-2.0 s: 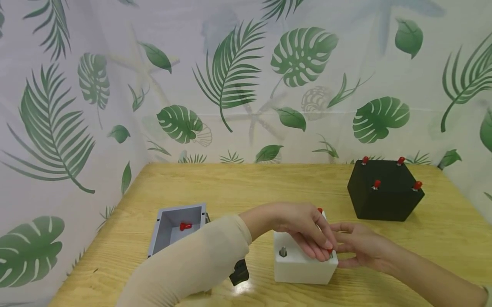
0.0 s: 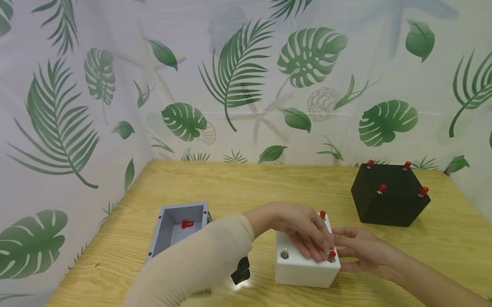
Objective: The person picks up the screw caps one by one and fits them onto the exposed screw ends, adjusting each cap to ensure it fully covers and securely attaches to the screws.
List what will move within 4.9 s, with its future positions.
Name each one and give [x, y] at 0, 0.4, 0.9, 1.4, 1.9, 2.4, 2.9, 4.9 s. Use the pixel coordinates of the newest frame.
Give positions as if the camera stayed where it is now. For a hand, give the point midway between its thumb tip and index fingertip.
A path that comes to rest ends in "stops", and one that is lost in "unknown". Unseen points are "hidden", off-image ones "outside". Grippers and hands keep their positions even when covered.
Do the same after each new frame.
left hand: [329, 240] [324, 229] [304, 215] [286, 211] [264, 211] [238, 209] [216, 206] unknown

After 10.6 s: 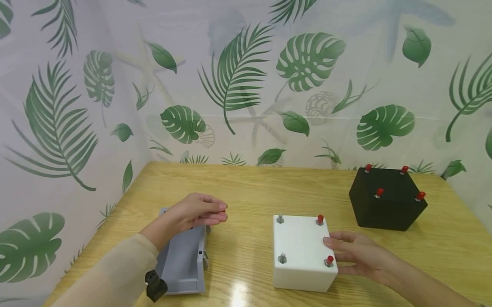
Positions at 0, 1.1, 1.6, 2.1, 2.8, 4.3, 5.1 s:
red screw cap: [224, 211] [256, 203] [268, 207] [276, 211] hidden [281, 216] [281, 216]
left hand: [235, 203] [263, 195] [274, 199] [283, 204] [287, 208] [272, 208] [246, 207]

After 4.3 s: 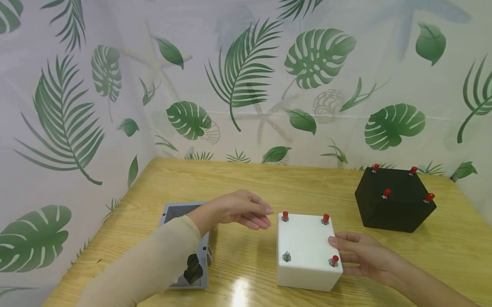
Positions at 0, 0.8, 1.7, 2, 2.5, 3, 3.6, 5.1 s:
left hand: [277, 207] [251, 205] [220, 210] [212, 210] [207, 218] [206, 222] [210, 220] [219, 221]

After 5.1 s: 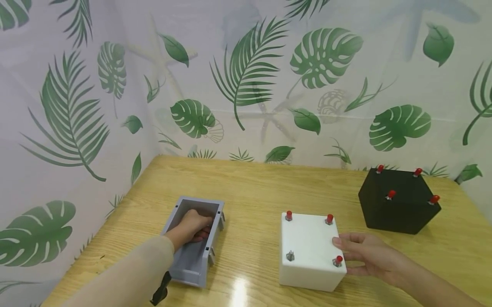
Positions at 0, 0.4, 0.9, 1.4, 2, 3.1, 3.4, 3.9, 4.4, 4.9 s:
red screw cap: hidden hidden hidden hidden hidden [221, 227] [229, 231] [248, 240] [275, 243] [286, 248]
left hand: [222, 219] [222, 222] [223, 222] [223, 220] [217, 224] [232, 220] [240, 222] [257, 231] [282, 235] [291, 239]

